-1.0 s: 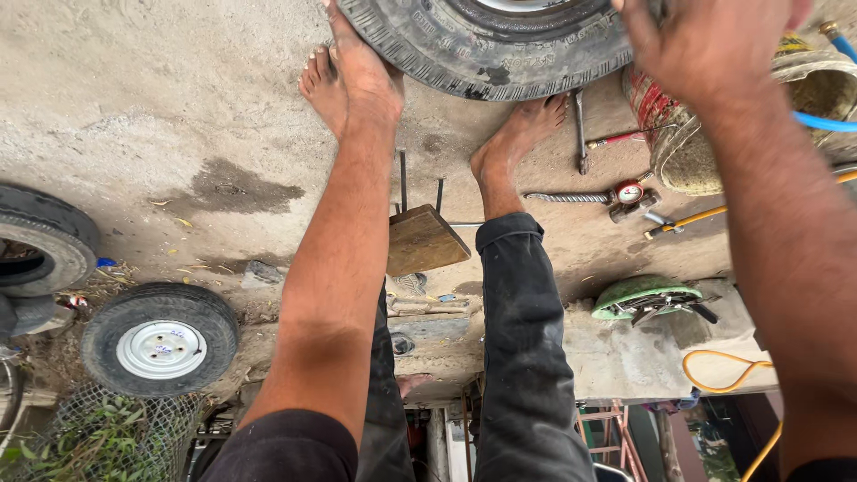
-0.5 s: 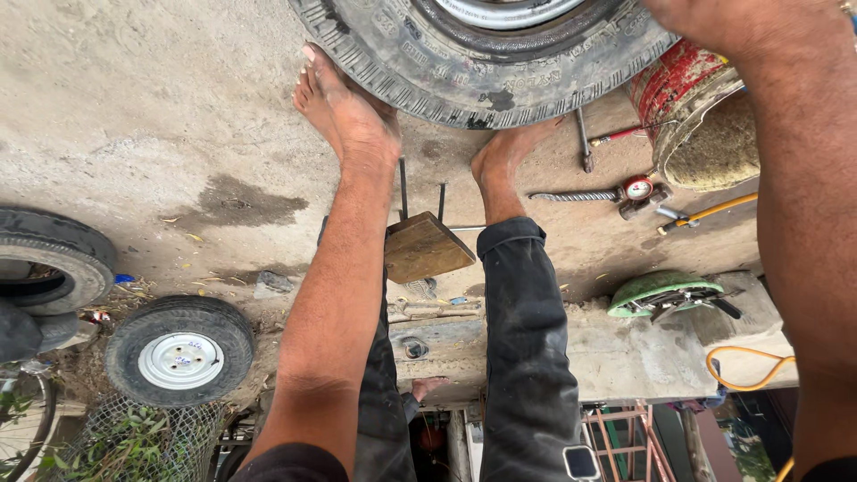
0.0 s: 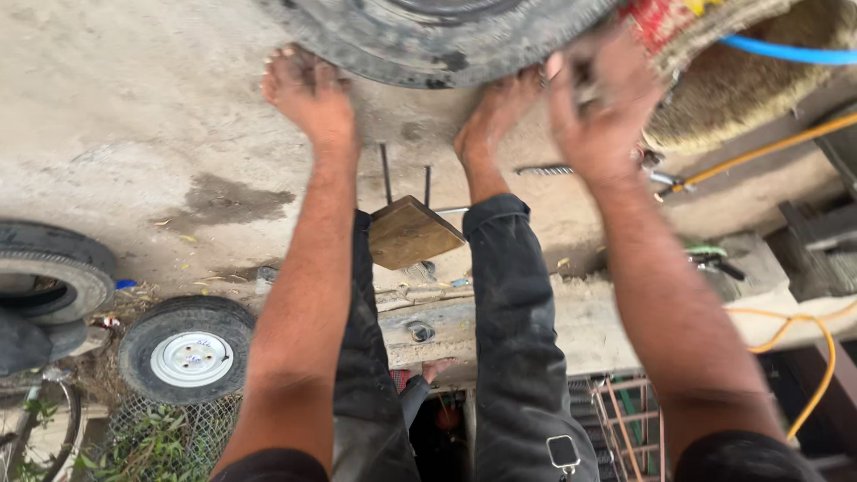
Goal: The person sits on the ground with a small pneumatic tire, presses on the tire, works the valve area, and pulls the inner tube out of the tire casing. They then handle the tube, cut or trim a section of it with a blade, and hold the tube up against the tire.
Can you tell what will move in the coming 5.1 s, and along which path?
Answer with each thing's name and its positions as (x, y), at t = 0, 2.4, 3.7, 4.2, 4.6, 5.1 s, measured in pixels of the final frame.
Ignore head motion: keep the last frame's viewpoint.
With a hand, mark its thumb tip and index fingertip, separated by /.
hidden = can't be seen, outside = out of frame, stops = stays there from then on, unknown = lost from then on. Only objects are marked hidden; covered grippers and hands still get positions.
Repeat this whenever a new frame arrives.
worn tire on metal rim: (442, 27) (386, 35) hidden (463, 48) stops
red-handled screwdriver: hidden hidden hidden hidden (328, 66) (309, 78)
metal tire lever with socket end: hidden hidden (566, 75) (534, 69) (498, 48) (500, 51)
left hand: (323, 69)/(304, 54) (511, 31)/outside unknown
right hand: (556, 63)/(570, 70) (543, 26)/(561, 5) (560, 93)/(576, 93) (535, 88)/(548, 75) (497, 95)/(508, 88) (492, 111)/(511, 112)

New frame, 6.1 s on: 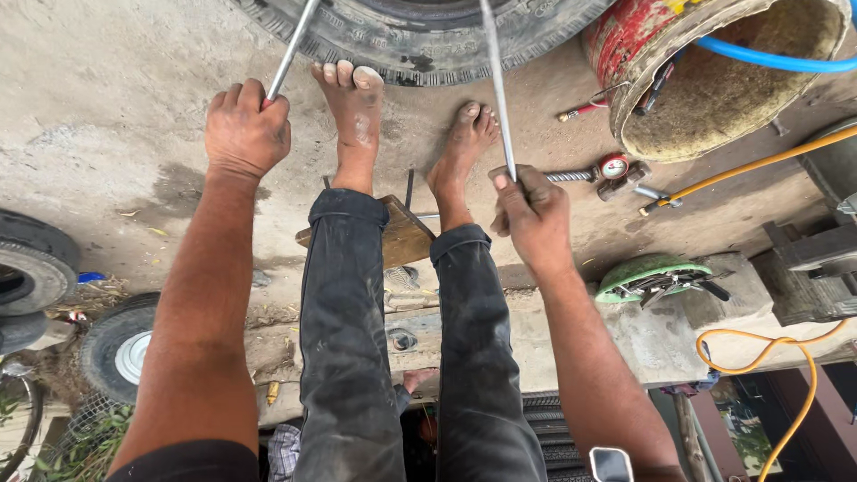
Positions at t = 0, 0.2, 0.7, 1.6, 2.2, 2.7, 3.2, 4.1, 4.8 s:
red-handled screwdriver: (281, 74) (280, 74) (286, 77) (313, 71) (275, 84) (271, 104) (258, 113) (285, 31) (285, 31)
metal tire lever with socket end: (499, 91) (481, 95) (514, 70) (510, 68) (516, 61) (550, 42) (563, 28) (500, 65) (495, 64)
left hand: (277, 114)/(272, 116) (276, 115)/(271, 118) (281, 119)/(276, 117) (289, 160)/(284, 97) (294, 121)/(271, 120) (269, 95)/(287, 103) (280, 79)/(297, 88) outside outside
right hand: (498, 180)/(495, 183) (507, 167)/(485, 180) (516, 113)/(535, 124) (515, 107)/(528, 117) (516, 100)/(528, 112) (544, 86)/(554, 96) (546, 101)/(554, 112) (495, 126)/(531, 116) (498, 109)/(525, 100)

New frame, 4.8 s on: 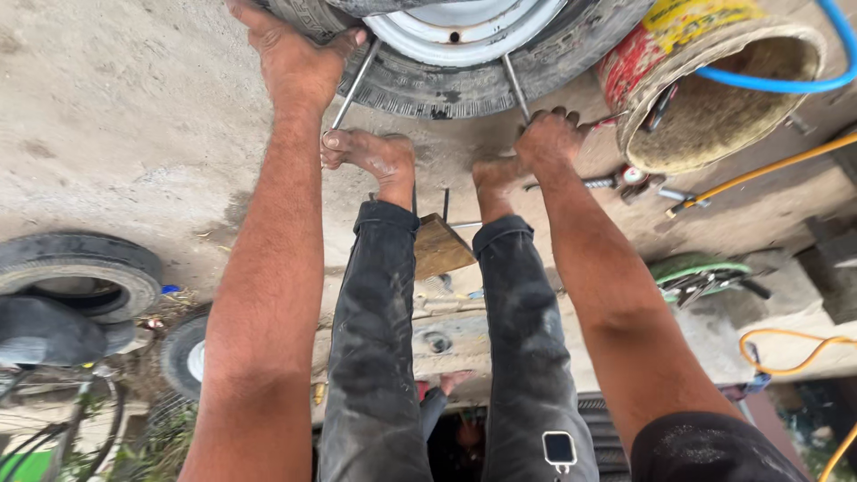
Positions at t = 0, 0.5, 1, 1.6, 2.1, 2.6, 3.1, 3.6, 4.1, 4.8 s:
gray rubber inner tube: (368, 7) outside (497, 72) (448, 93) (529, 72) (531, 72) (560, 69) (577, 62) (589, 56) (588, 48)
metal tire lever with socket end: (516, 88) (514, 129) stops
left hand: (354, 40)/(230, 0) outside (459, 171)/(453, 156) (330, 107)/(324, 121) (433, 71)/(388, 86) (434, 80)/(388, 97) (447, 73)/(441, 75) (466, 56)/(466, 67) (466, 50)/(472, 68) (467, 38)/(478, 52)

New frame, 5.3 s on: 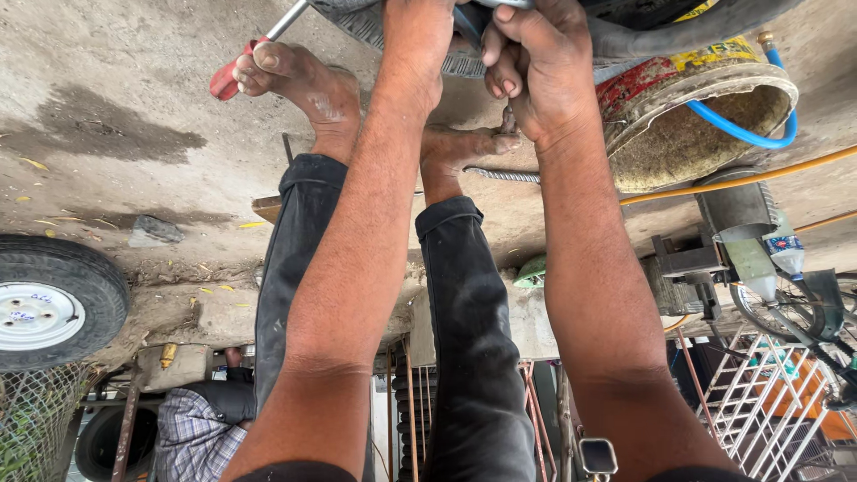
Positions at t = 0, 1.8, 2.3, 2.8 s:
gray rubber inner tube: (609, 40) hidden hidden (556, 59)
red-handled screwdriver: (272, 35) (272, 35) (272, 35) (290, 44)
metal tire lever with socket end: (509, 118) hidden (506, 95) (508, 112)

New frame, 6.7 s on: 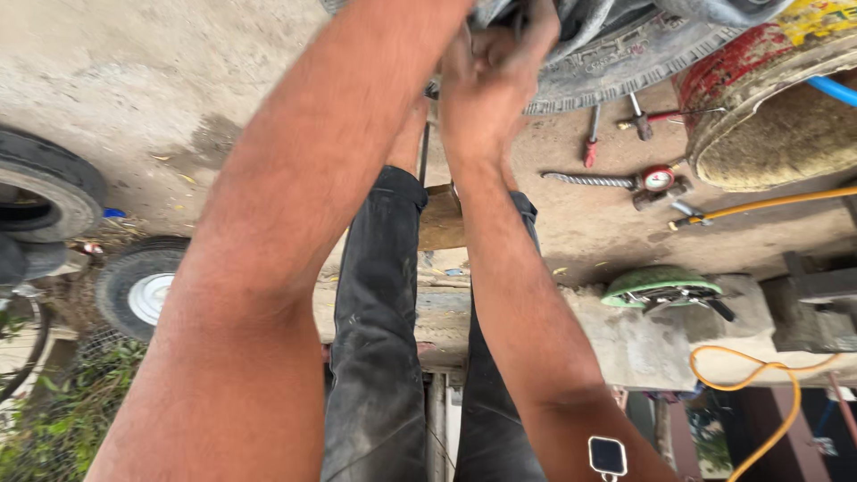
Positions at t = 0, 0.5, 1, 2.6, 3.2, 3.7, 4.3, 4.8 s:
worn tire on metal rim: (589, 54) (569, 4) outside (502, 36) (521, 24) (514, 18) (501, 20) (495, 29)
gray rubber inner tube: (583, 20) outside outside (640, 47) (452, 21) (421, 5) (424, 11) (405, 13)

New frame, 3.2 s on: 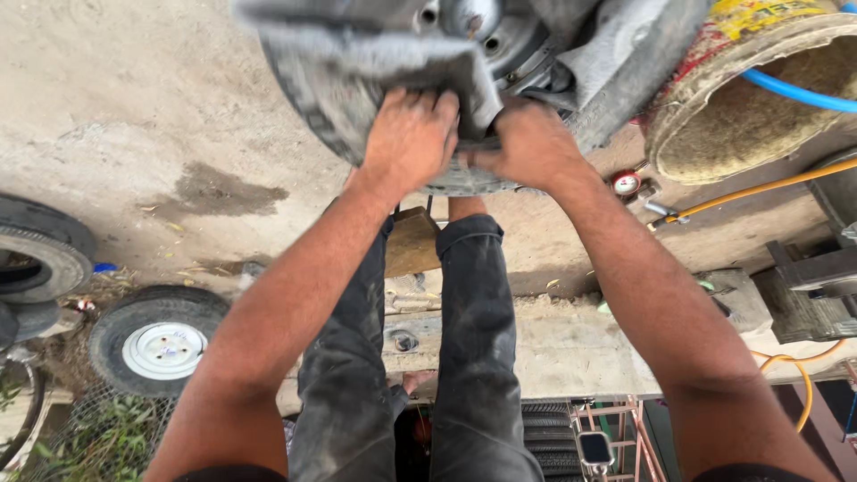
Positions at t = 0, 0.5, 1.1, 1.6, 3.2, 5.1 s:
worn tire on metal rim: (469, 54) (464, 48) (452, 52) (448, 61) (417, 65) (385, 98)
gray rubber inner tube: (408, 56) (379, 45) (383, 50) (366, 53) (328, 28) hidden
left hand: (450, 131)/(444, 104) (427, 113)/(449, 40) (435, 170)/(422, 125) (415, 158)/(421, 116) (383, 127)/(381, 114) (410, 119)/(404, 86)
right hand: (462, 157)/(499, 117) (461, 101)/(472, 79) (449, 112)/(458, 113) (428, 118)/(441, 125) (388, 191)/(416, 155) (294, 90)/(361, 60)

